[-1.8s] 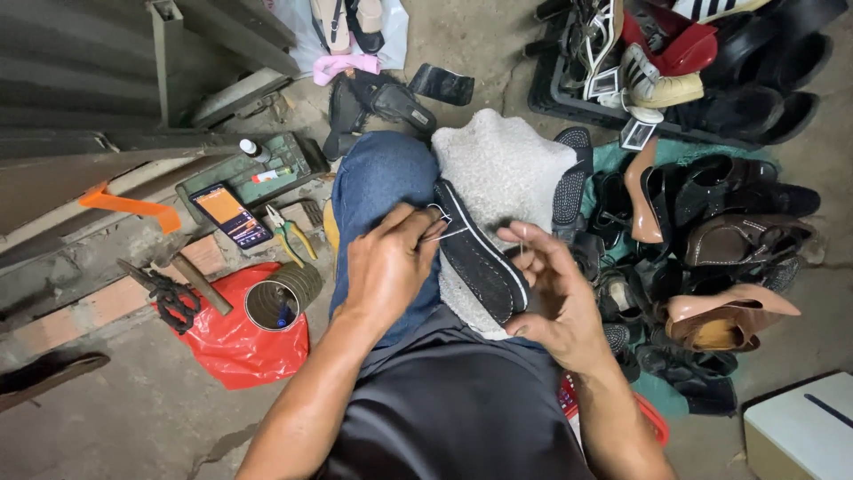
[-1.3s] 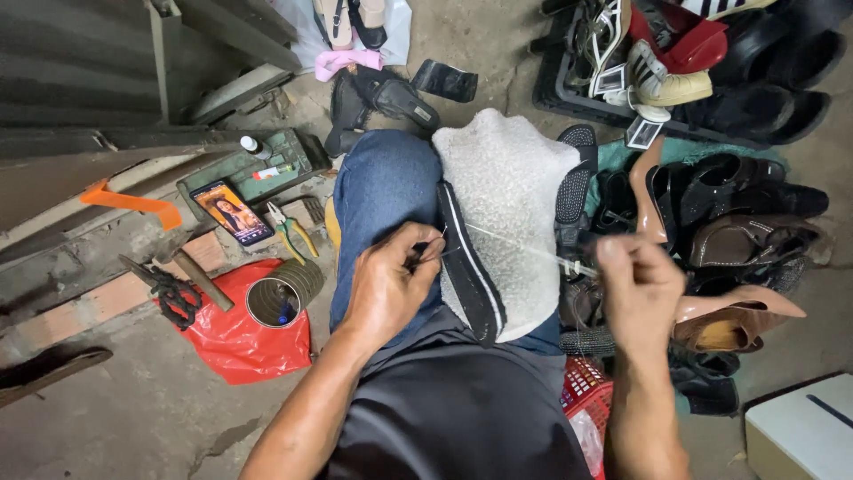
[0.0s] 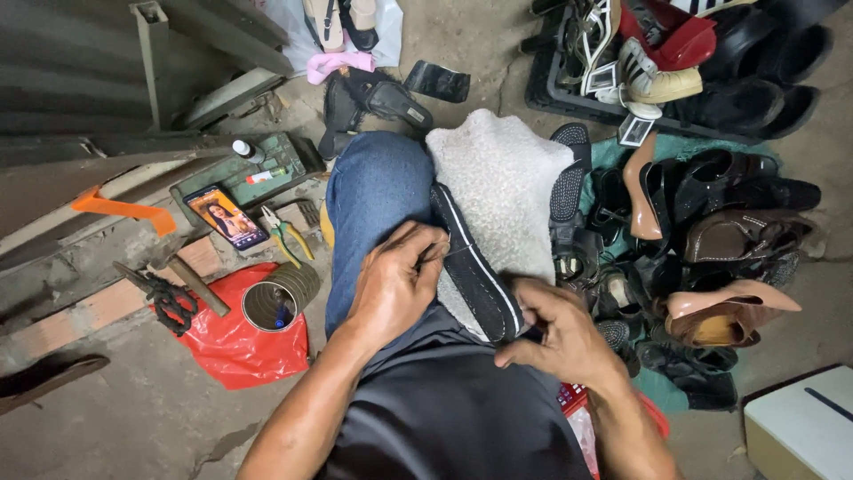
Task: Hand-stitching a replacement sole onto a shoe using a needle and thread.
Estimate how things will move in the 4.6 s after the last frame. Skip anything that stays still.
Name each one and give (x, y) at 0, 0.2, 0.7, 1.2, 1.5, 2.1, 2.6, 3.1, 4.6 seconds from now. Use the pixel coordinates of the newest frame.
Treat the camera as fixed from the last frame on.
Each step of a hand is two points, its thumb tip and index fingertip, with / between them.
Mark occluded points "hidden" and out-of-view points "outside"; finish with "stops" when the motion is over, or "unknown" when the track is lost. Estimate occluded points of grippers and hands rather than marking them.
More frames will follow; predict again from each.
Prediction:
black stitched sandal sole: (477, 264) (475, 265) (517, 248) (524, 246) (524, 246) (488, 256) (454, 265) stops
wooden-handled stitching awl: (429, 261) (432, 257) (424, 228) (471, 238) (473, 238) (443, 236) (420, 234) hidden (403, 260)
white thread: (457, 251) (458, 247) hidden hidden hidden (459, 227) (459, 227) (462, 227) (449, 249)
left hand: (436, 251)/(448, 245) (435, 251)/(446, 242) (417, 251)/(429, 226) (447, 268)/(476, 247) (447, 269)/(477, 248) (415, 257)/(451, 242) (406, 246)/(428, 238) (432, 236)/(426, 245) (418, 262)/(421, 248)
right hand: (495, 366)/(523, 325) (481, 368)/(509, 304) (532, 268)/(523, 292) (538, 265)/(525, 288) (536, 265)/(524, 291) (485, 289)/(497, 249) (499, 296)/(497, 244) (481, 260)/(470, 257) (454, 356)/(498, 300)

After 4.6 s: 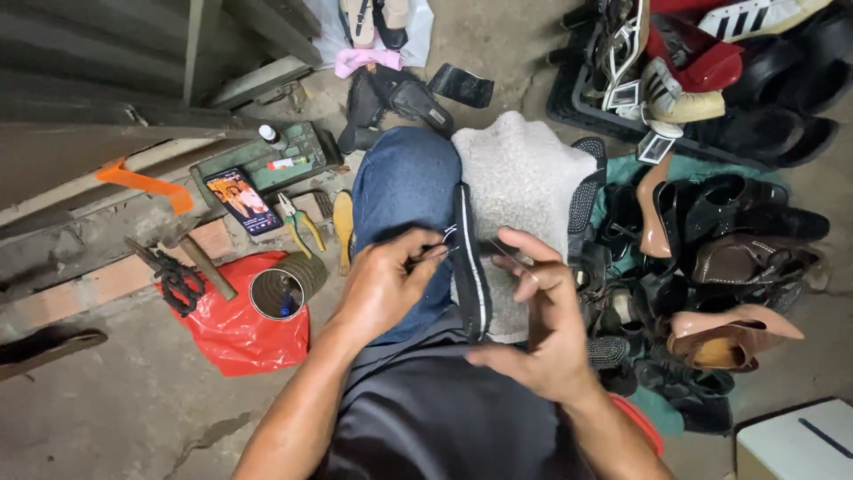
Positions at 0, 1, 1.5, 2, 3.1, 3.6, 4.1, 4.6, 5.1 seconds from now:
black stitched sandal sole: (469, 263) (487, 256) (486, 262) (493, 262) (513, 255) (518, 251) (529, 247) (529, 246) (600, 233)
wooden-handled stitching awl: (424, 253) (445, 239) (442, 244) (438, 240) (470, 241) (475, 239) (429, 227) (443, 228) (388, 227)
white thread: (480, 241) (469, 236) (538, 236) (487, 228) hidden hidden hidden hidden hidden
left hand: (438, 256)/(442, 243) (459, 230)/(461, 229) (454, 234)/(462, 228) (459, 237)/(465, 219) (484, 238)/(481, 217) (489, 238)/(484, 217) (458, 225)/(454, 194) (467, 229)/(458, 185) (417, 216)/(413, 190)
right hand: (476, 348)/(523, 296) (492, 335)/(552, 304) (609, 244)/(627, 241) (504, 238)/(504, 227) (562, 290)/(532, 253) (565, 270)/(536, 280) (599, 265)/(592, 267) (611, 255)/(583, 276) (705, 272)/(670, 259)

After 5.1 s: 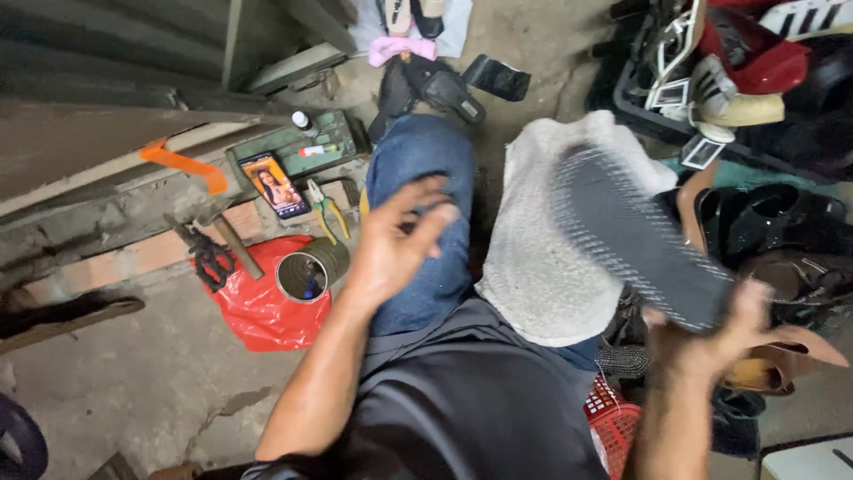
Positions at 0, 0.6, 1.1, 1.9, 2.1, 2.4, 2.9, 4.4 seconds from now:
black stitched sandal sole: (637, 240) (627, 212) (568, 235) (613, 228) (618, 229) (625, 233) (637, 238) (650, 258)
wooden-handled stitching awl: (416, 220) (311, 188) hidden hidden hidden hidden (311, 193) hidden
white thread: hidden (608, 247) (577, 285) (623, 268) (628, 269) (635, 274) (643, 281) (655, 304)
lighter with red button: (317, 151) (317, 151) (314, 154) (312, 157) (314, 160) (312, 159) (325, 184) (575, 309)
left hand: (446, 211)/(444, 183) (327, 183)/(334, 191) (314, 151)/(324, 165) (316, 157)/(310, 161) (312, 163)/(305, 170) (314, 155)/(307, 171) (331, 190)/(328, 200) (587, 324)/(587, 300)
right hand: (752, 290)/(712, 273) (550, 311)/(614, 274) (594, 304)/(583, 293) (658, 289)/(637, 282) (659, 293)/(642, 283) (666, 300)/(646, 289) (685, 302)/(662, 298) (699, 329)/(680, 320)

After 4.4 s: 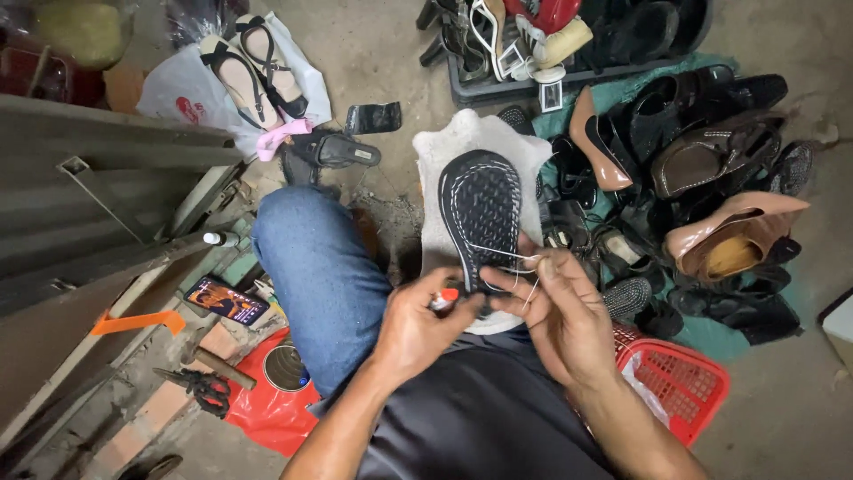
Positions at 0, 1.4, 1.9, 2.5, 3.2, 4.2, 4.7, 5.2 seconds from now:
black stitched sandal sole: (482, 224) (457, 242) (439, 210) (438, 218) (438, 221) (439, 223) (452, 231) (468, 215)
white thread: (507, 260) hidden (474, 235) (464, 237) (463, 241) (448, 256) (492, 229) hidden
lighter with red button: (445, 297) (384, 268) (391, 271) (427, 257) (438, 245) (442, 243) (346, 267) (394, 322)
left hand: (478, 302)/(468, 281) (396, 264)/(389, 230) (432, 273)/(420, 244) (444, 260)/(452, 252) (443, 246)/(447, 263) (438, 233)/(449, 273) (391, 259)/(373, 235) (422, 294)/(410, 264)
right hand: (550, 263)/(534, 263) (487, 278)/(480, 276) (489, 247)/(481, 240) (475, 267)/(471, 262) (471, 272)/(467, 264) (467, 277)/(462, 267) (514, 240)/(508, 239) (483, 293)/(473, 226)

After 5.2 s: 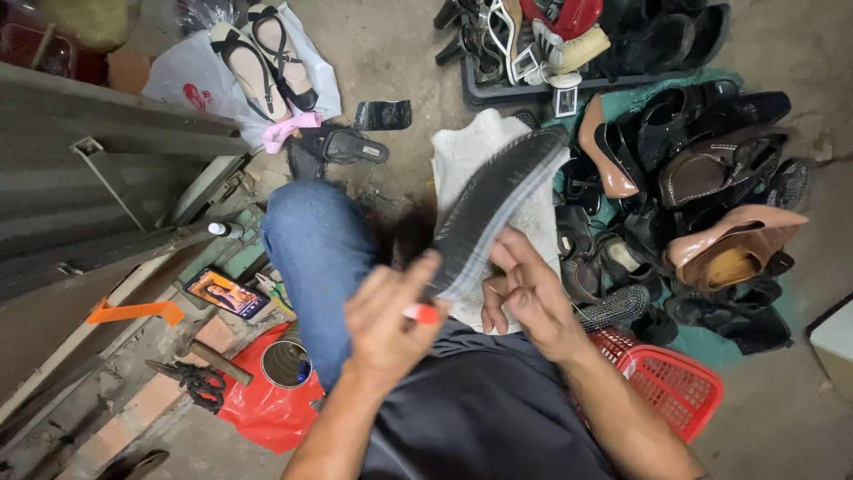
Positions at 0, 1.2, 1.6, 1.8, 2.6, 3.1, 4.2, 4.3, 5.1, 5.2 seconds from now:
black stitched sandal sole: (496, 211) (467, 193) (460, 197) (460, 200) (484, 235) (519, 253) (529, 249) (531, 248) (495, 275) (487, 278)
wooden-handled stitching awl: hidden hidden (248, 281) (243, 284) (270, 293) (410, 266) (422, 275) (422, 275) (394, 274) (387, 274)
lighter with red button: (420, 315) (263, 252) (249, 252) stops
left hand: (446, 288)/(436, 257) (258, 261)/(261, 264) (255, 258)/(252, 259) (249, 257)/(243, 262) (287, 268)/(261, 256) (417, 291)/(421, 258) (452, 281)/(475, 251) (450, 281)/(475, 250) (438, 267)/(466, 246) (430, 264)/(455, 251)
right hand: (507, 289)/(497, 222) (486, 240)/(488, 236) (484, 244)/(487, 239) (487, 245)/(485, 236) (520, 274)/(513, 254) (574, 254)/(580, 272) (576, 258)/(574, 267) (574, 262)/(574, 277) (496, 312)/(508, 260) (484, 316)/(496, 265)

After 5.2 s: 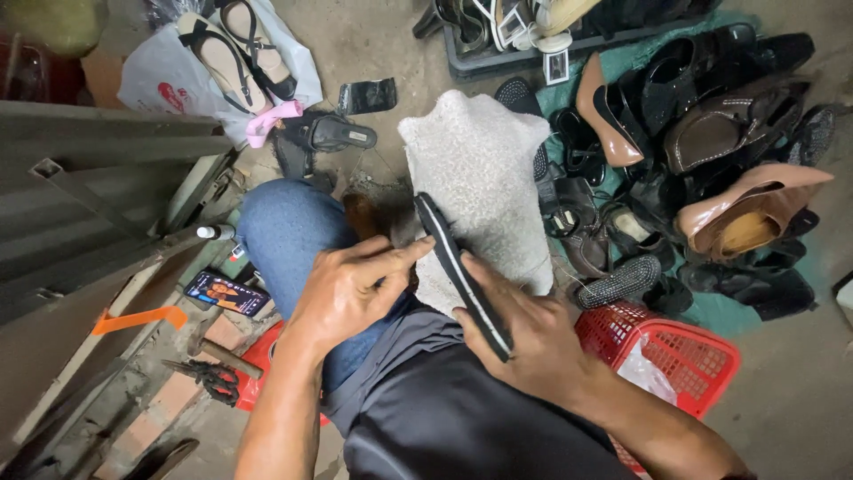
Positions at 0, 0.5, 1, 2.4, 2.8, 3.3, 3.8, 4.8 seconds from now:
black stitched sandal sole: (462, 275) (369, 306) (343, 302) (343, 302) (360, 300) (373, 283) (355, 297) (355, 297)
wooden-handled stitching awl: (376, 266) (357, 267) (344, 275) (344, 275) (366, 268) (322, 285) (284, 300) (215, 378)
white thread: hidden hidden (584, 236) (364, 230) (340, 236) (357, 239) (328, 265) (371, 258)
left hand: (403, 262)/(429, 246) (331, 296)/(331, 269) (432, 388)/(461, 357) (304, 179)/(308, 173) (321, 279)/(323, 271) (329, 263)/(340, 265) (288, 309)/(262, 328) (202, 388)/(214, 387)
right hand: (461, 315)/(469, 261) (426, 356)/(399, 292) (673, 232)/(672, 206) (435, 297)/(421, 298) (381, 268)/(367, 252) (406, 269)/(388, 263) (400, 290)/(387, 267) (489, 280)/(483, 269)

